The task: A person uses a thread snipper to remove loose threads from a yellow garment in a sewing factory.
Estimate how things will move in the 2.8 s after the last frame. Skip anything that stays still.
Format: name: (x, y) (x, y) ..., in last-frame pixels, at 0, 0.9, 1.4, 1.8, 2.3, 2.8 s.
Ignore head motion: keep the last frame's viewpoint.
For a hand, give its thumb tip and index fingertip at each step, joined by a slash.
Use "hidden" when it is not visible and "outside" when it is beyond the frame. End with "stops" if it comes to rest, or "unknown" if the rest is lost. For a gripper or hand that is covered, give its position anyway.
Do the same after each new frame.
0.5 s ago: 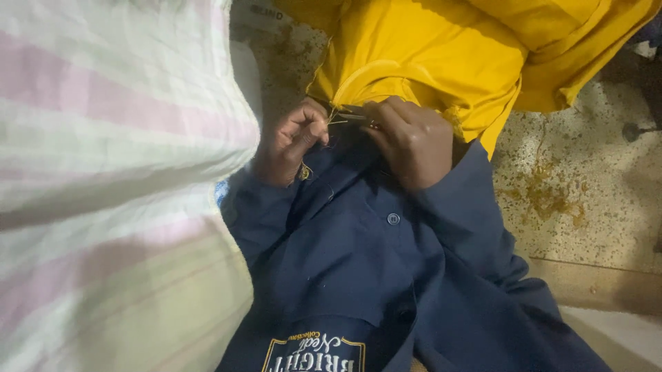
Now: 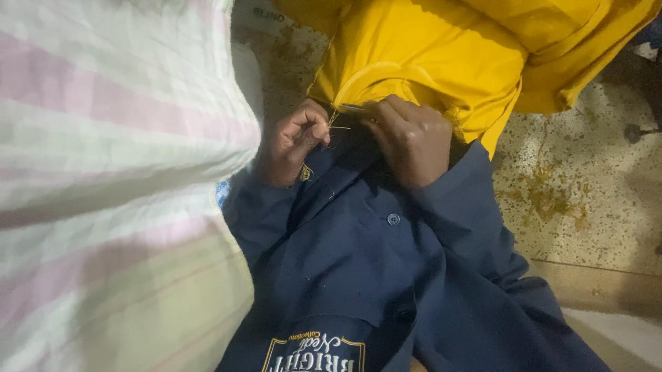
yellow garment: (424, 62) (434, 63) (439, 67) (446, 63) (470, 60) (478, 60)
metal thread snipper: (356, 111) (358, 114) (367, 109) (434, 112) (435, 102) hidden
left hand: (323, 126)/(325, 140) (322, 120)/(324, 133) (305, 114)/(308, 122) (336, 87)/(322, 75) (362, 92)/(352, 90) (358, 56)/(359, 52)
right hand: (359, 116)/(373, 120) (366, 119)/(376, 119) (372, 119)/(381, 112) (413, 113)/(429, 98) (418, 101)/(421, 100) (527, 136)/(532, 155)

